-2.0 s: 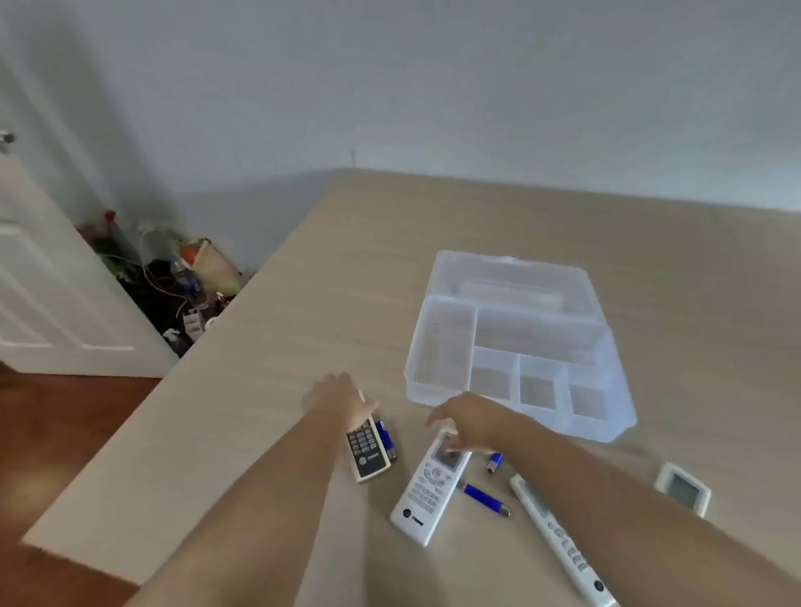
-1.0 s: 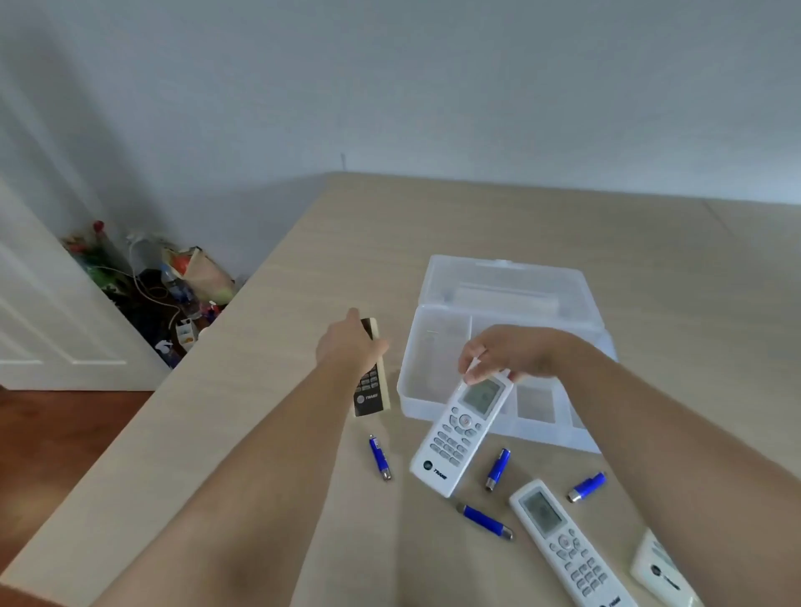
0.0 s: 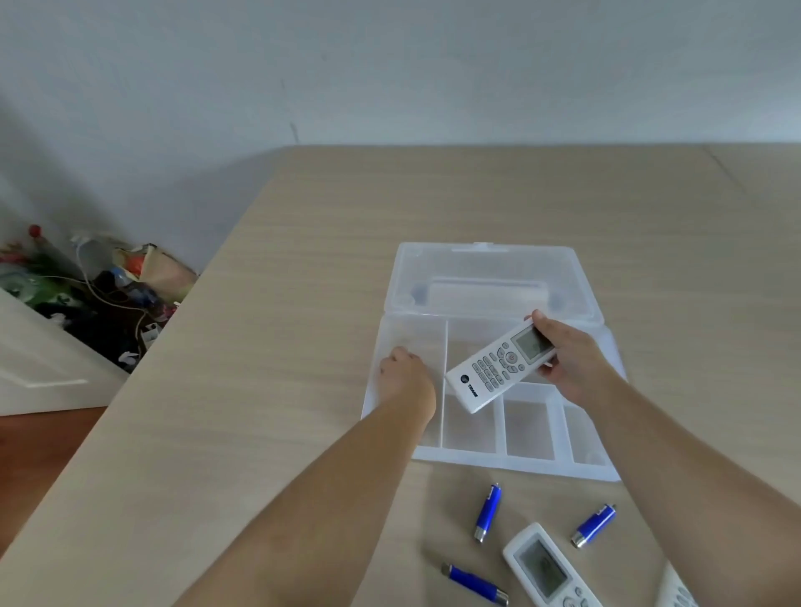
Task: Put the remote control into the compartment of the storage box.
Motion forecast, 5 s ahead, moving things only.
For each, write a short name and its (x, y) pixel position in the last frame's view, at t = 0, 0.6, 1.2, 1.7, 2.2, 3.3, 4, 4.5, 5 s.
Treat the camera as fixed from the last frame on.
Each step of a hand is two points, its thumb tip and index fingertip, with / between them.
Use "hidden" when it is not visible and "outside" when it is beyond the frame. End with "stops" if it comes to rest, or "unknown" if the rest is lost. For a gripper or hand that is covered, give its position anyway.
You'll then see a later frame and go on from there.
black and cream remote control: (413, 398) (405, 415) (404, 401) stops
white remote control: (502, 364) (527, 346) (501, 357) (495, 355) (506, 369) stops
white remote control: (566, 591) (566, 591) (566, 591) (566, 591) (566, 591) outside (486, 365) (423, 353) (431, 332)
white remote control: (677, 589) (677, 589) (677, 589) (677, 589) (677, 589) outside (661, 411) (515, 346) (504, 345)
left hand: (411, 390)/(404, 356) (426, 350)/(421, 346) (443, 383)/(438, 393) (451, 379)/(440, 381) (551, 384)/(550, 381) outside/(560, 587) (505, 313)/(507, 325) (465, 338)/(441, 330) (461, 323)/(453, 301)
right hand: (530, 316)/(524, 324) (569, 310)/(562, 322) (505, 358)/(535, 366) (512, 369)/(537, 356) (617, 340)/(609, 336) (685, 551)/(709, 499) (665, 343)/(677, 336) (543, 340)/(536, 341) (500, 368)/(538, 356)

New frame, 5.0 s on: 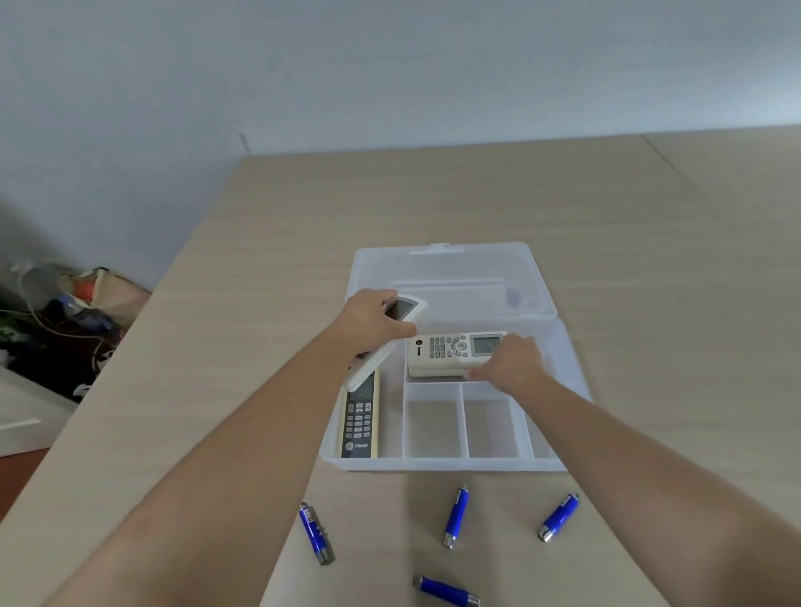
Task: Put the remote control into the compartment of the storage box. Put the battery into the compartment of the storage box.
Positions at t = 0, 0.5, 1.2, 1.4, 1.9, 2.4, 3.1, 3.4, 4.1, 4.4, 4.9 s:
white remote control: (383, 342) (425, 321) (456, 342) stops
white remote control: (458, 348) (479, 355) (479, 355) (479, 355) (479, 355) hidden hidden hidden hidden hidden hidden
blue battery: (315, 533) (315, 533) (315, 533) (315, 533) (315, 533) (314, 544) (341, 422) (479, 416) (523, 392) (529, 393) hidden
blue battery: (456, 516) (456, 516) (456, 516) (456, 516) (456, 516) (455, 527) (482, 459) (569, 416) hidden hidden hidden
left hand: (416, 329)/(408, 307) (454, 335)/(449, 297) (477, 354)/(490, 329) (472, 352)/(484, 330) (385, 377)/(383, 376) (314, 510)/(295, 536) (343, 437)/(342, 450) (479, 414)/(476, 410) (521, 382)/(515, 392) (530, 382)/(524, 390) (571, 419)/(572, 433)
right hand: (462, 369)/(499, 353) (490, 341)/(514, 331) (576, 372)/(569, 333) (577, 372)/(569, 333) (493, 387)/(493, 361) (474, 520)/(447, 499) (484, 462)/(474, 444) (594, 406)/(565, 397) (573, 424)/(571, 437) (576, 412)/(564, 418) (598, 420)/(597, 406)

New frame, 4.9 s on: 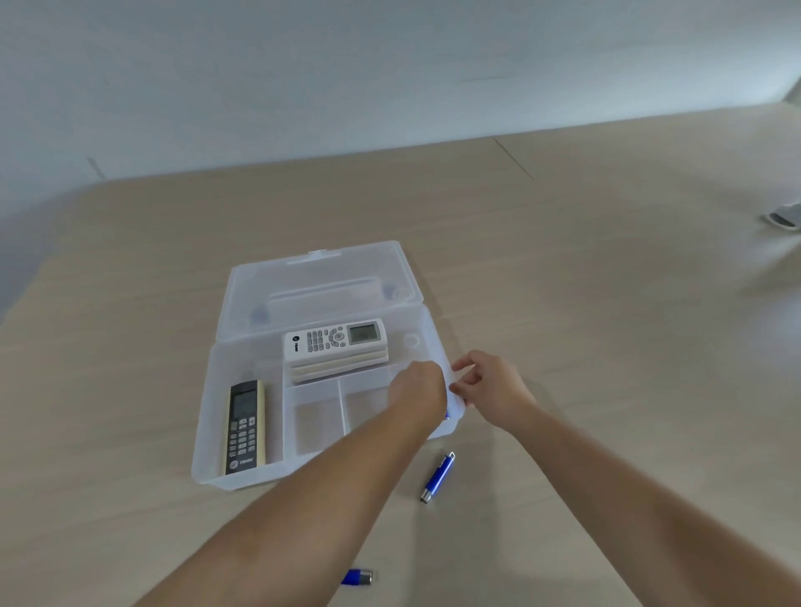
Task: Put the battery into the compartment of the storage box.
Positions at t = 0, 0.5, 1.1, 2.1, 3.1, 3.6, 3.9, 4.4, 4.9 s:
blue battery: (437, 477) (437, 477) (437, 477) (461, 423) (421, 407) stops
blue battery: (350, 577) (350, 577) (350, 577) (346, 451) (367, 369) (387, 377) (399, 393) (417, 416) (417, 417)
left hand: (434, 388)/(433, 400) (430, 384)/(431, 380) (390, 400)/(392, 405) (348, 455)/(340, 450) (354, 349)/(351, 347) (383, 355)/(378, 352) (422, 378)/(420, 371) (421, 390)/(412, 396) (421, 397)/(418, 400)
right hand: (455, 384)/(454, 372) (456, 384)/(452, 372) (485, 408)/(487, 421) (453, 436)/(460, 428) (430, 402)/(424, 399) (432, 372)/(419, 371) (450, 381)/(450, 363) stops

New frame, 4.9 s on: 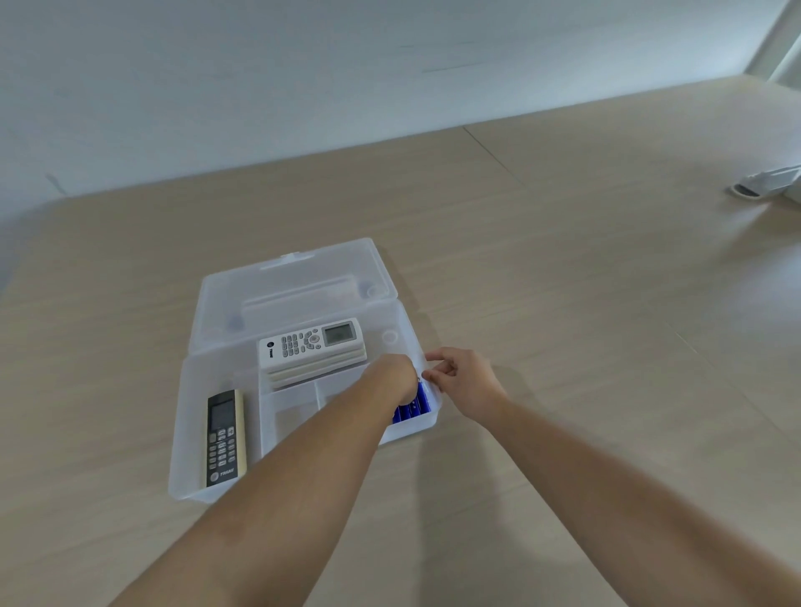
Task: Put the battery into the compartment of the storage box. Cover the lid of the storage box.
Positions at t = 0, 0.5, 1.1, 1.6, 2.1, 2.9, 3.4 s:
clear plastic storage box lid: (292, 295) (292, 295) (288, 288) (282, 258) (273, 298) (300, 397) (299, 400)
left hand: (400, 393)/(398, 396) (400, 369)/(393, 386) (211, 315)/(178, 325) (196, 296)/(180, 307) (147, 319)/(153, 316) (300, 530)/(279, 445) (280, 506)/(282, 437)
right hand: (427, 373)/(423, 358) (426, 352)/(428, 346) (379, 282)/(381, 293) (375, 274)/(384, 273) (376, 266)/(369, 260) (373, 492)/(351, 421) (374, 504)/(347, 422)

